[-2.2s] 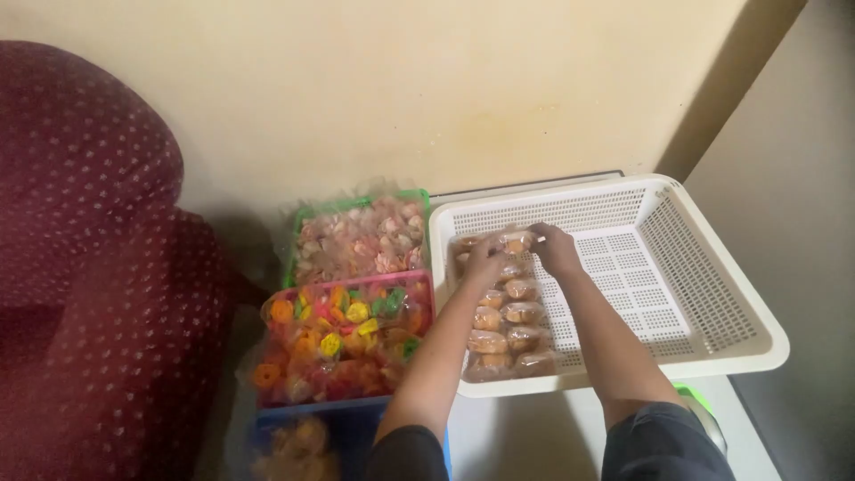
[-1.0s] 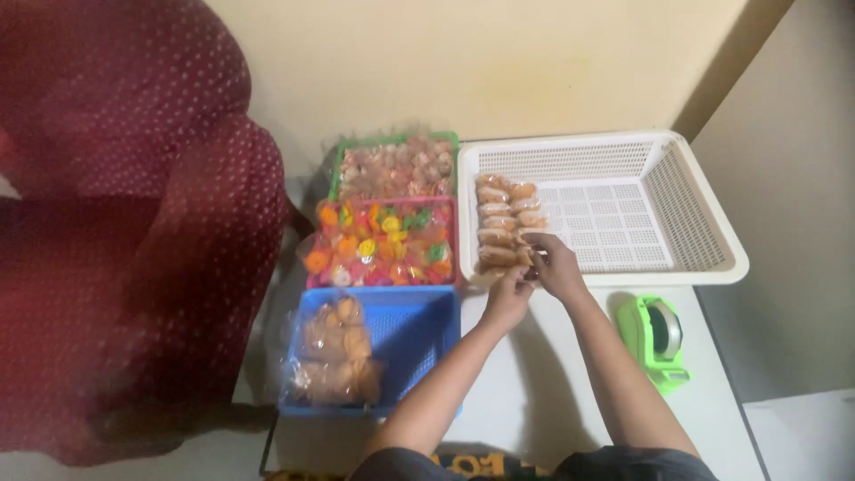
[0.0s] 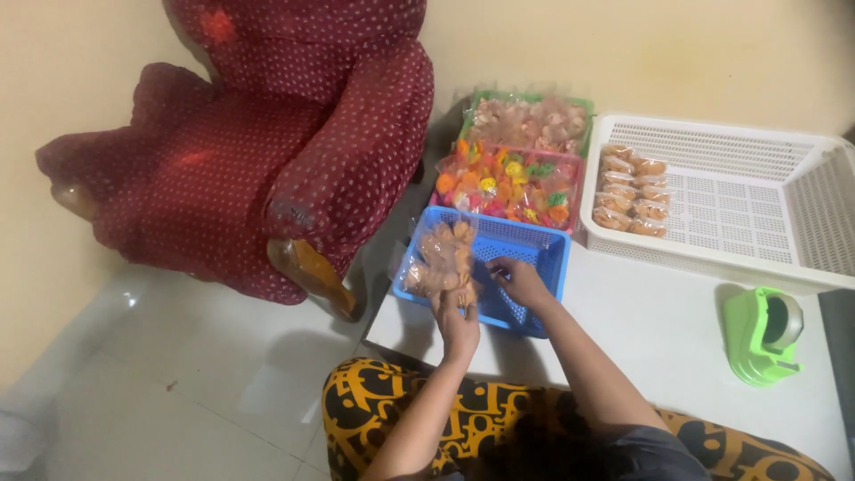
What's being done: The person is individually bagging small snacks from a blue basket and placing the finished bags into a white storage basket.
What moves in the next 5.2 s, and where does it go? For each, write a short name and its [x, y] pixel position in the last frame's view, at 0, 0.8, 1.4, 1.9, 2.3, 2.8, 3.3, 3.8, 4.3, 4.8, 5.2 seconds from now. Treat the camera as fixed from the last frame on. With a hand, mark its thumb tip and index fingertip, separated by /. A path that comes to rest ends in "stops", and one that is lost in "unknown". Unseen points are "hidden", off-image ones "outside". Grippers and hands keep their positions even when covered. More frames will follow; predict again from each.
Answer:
clear bag of brown snacks: [460, 291] [477, 276] [604, 320] [618, 329] [618, 333] [615, 337] [605, 340] [612, 337] stops
left hand: [473, 304]/[465, 291] [482, 284]/[481, 273] [603, 307]/[610, 297] [600, 315]/[610, 305] [608, 336]/[609, 317] [601, 330]/[601, 331] [589, 339]/[590, 337] [596, 341]/[588, 317] [595, 339]/[595, 331] [599, 340]/[601, 331] [611, 341]/[606, 339]
right hand: [493, 275]/[488, 266] [501, 275]/[491, 253] [622, 316]/[621, 307] [634, 322]/[639, 322] [634, 334]/[638, 334] [635, 335]/[638, 335] [631, 344]/[631, 345] [638, 342]/[634, 341] [638, 326]/[642, 324] [635, 327]/[642, 308] [626, 325]/[634, 304]

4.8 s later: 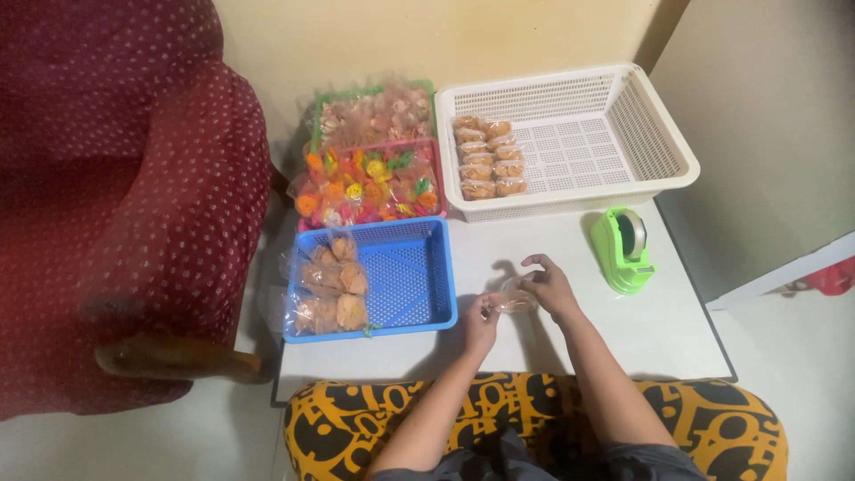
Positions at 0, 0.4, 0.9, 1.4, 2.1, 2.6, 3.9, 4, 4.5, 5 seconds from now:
left hand: [499, 306]/[498, 297] [507, 305]/[503, 304] [503, 300]/[499, 302] [511, 290]/[502, 288] [505, 280]/[503, 280] [507, 280]/[506, 282] [501, 287]/[500, 279] [506, 288]/[502, 279] [504, 291]/[502, 283] [497, 288]/[500, 283]
right hand: [522, 285]/[522, 265] [511, 288]/[513, 265] [512, 299]/[513, 277] [515, 293]/[516, 277] [520, 280]/[520, 275] [512, 301]/[511, 288] [511, 290]/[514, 279] [515, 289]/[516, 278] stops

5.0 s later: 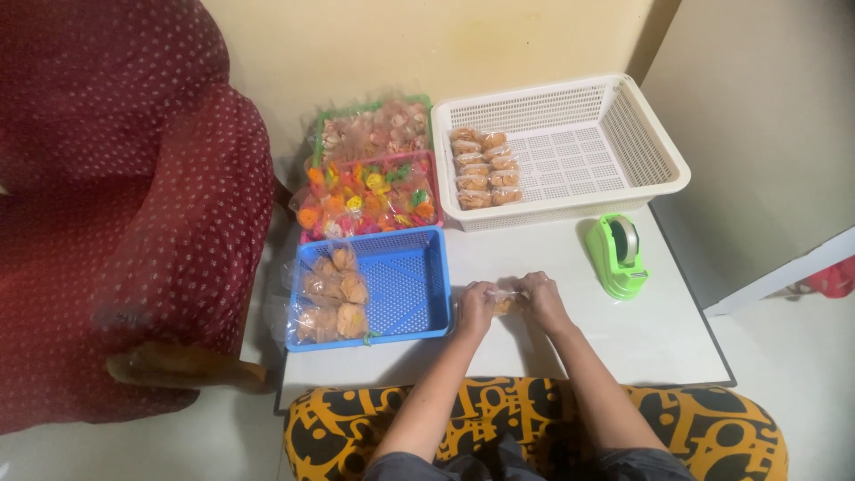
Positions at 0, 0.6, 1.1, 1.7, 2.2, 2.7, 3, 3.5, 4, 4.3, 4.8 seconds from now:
clear bag of brown snacks: [506, 301] [507, 296] [509, 299] [512, 307] [511, 297] [519, 292] [526, 294] [520, 299] stops
left hand: [493, 295]/[496, 290] [494, 295]/[494, 294] [495, 295]/[494, 296] [500, 299]/[499, 299] [512, 300]/[511, 286] [522, 306]/[528, 280] [528, 308]/[536, 284] [519, 310]/[525, 285] stops
right hand: [516, 298]/[513, 289] [515, 290]/[518, 288] [514, 290]/[518, 293] [507, 307]/[510, 285] [510, 308]/[520, 276] [518, 302]/[530, 272] [526, 303]/[538, 271] [647, 252]/[652, 252] [629, 261]/[632, 266] [636, 263]/[634, 266] [634, 276]/[634, 277]

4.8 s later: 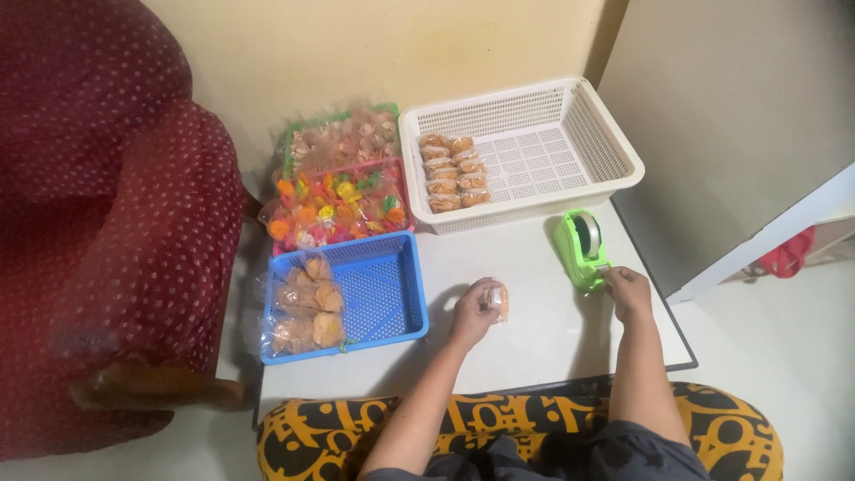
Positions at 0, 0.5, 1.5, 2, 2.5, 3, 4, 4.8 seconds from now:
clear bag of brown snacks: [497, 299] [497, 300] [492, 293] [493, 297] [495, 296] [466, 278] [452, 199] [443, 207]
left hand: [497, 311]/[500, 285] [495, 310]/[500, 285] [495, 308]/[502, 284] [494, 307]/[503, 286] [492, 298]/[495, 274] [474, 279]/[455, 267] [447, 204]/[446, 187] [444, 237]/[445, 225]
right hand: [602, 269]/[602, 270] [609, 278]/[605, 278] [503, 302]/[501, 249] [492, 296]/[507, 253] [484, 282]/[493, 269] [474, 288]/[478, 263] [468, 205]/[462, 190] [468, 221]/[462, 210]

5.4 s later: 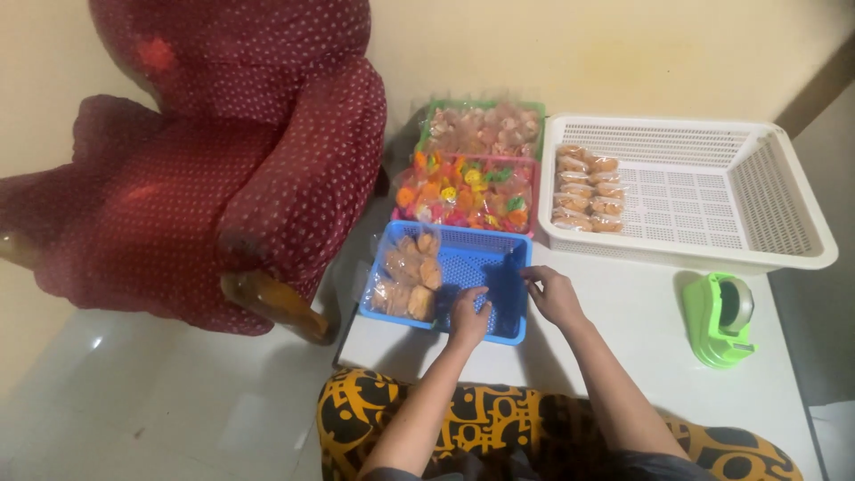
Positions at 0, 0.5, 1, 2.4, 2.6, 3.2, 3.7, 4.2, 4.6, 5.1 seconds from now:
clear bag of brown snacks: [419, 302] [404, 298] [406, 300] [570, 346] [569, 346] [577, 335] [571, 344] [576, 334] [579, 317] [585, 317]
left hand: [488, 302]/[486, 288] [412, 313]/[387, 300] [411, 304]/[406, 300] [554, 336]/[558, 330] [553, 342]/[557, 325] [562, 333]/[563, 334] [555, 340]/[555, 343] [560, 328]/[558, 329] [562, 318]/[564, 318] [568, 313]/[569, 312]
right hand: [526, 281]/[521, 273] [424, 292]/[416, 283] [416, 298]/[418, 293] [590, 345]/[590, 327] [585, 341]/[587, 335] [597, 333]/[597, 333] [597, 340]/[594, 344] [605, 333]/[602, 338] [608, 315]/[611, 312] [597, 297]/[595, 285]

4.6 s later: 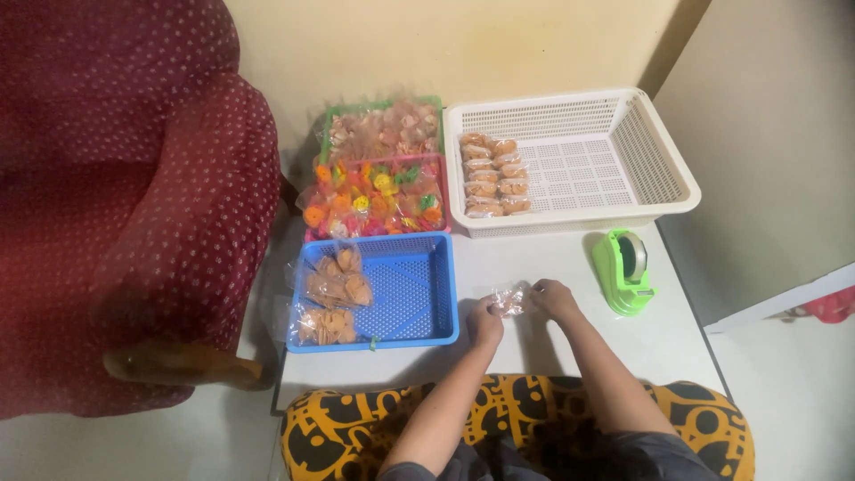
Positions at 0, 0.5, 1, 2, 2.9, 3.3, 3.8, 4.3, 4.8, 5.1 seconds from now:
left hand: [493, 306]/[495, 305] [498, 300]/[499, 298] [494, 288]/[492, 287] [509, 289]/[503, 284] [509, 282]/[509, 284] [509, 279]/[507, 281] [507, 283]/[503, 281] [507, 286]/[502, 284] [504, 282]/[501, 280] [502, 283]/[494, 276]
right hand: [533, 293]/[536, 289] [518, 281]/[516, 268] [517, 275]/[510, 274] [518, 281]/[512, 277] [517, 274]/[522, 270] [514, 275]/[511, 273] [514, 294]/[508, 284] [513, 290]/[509, 282] [515, 283]/[511, 281] [511, 285]/[509, 275]

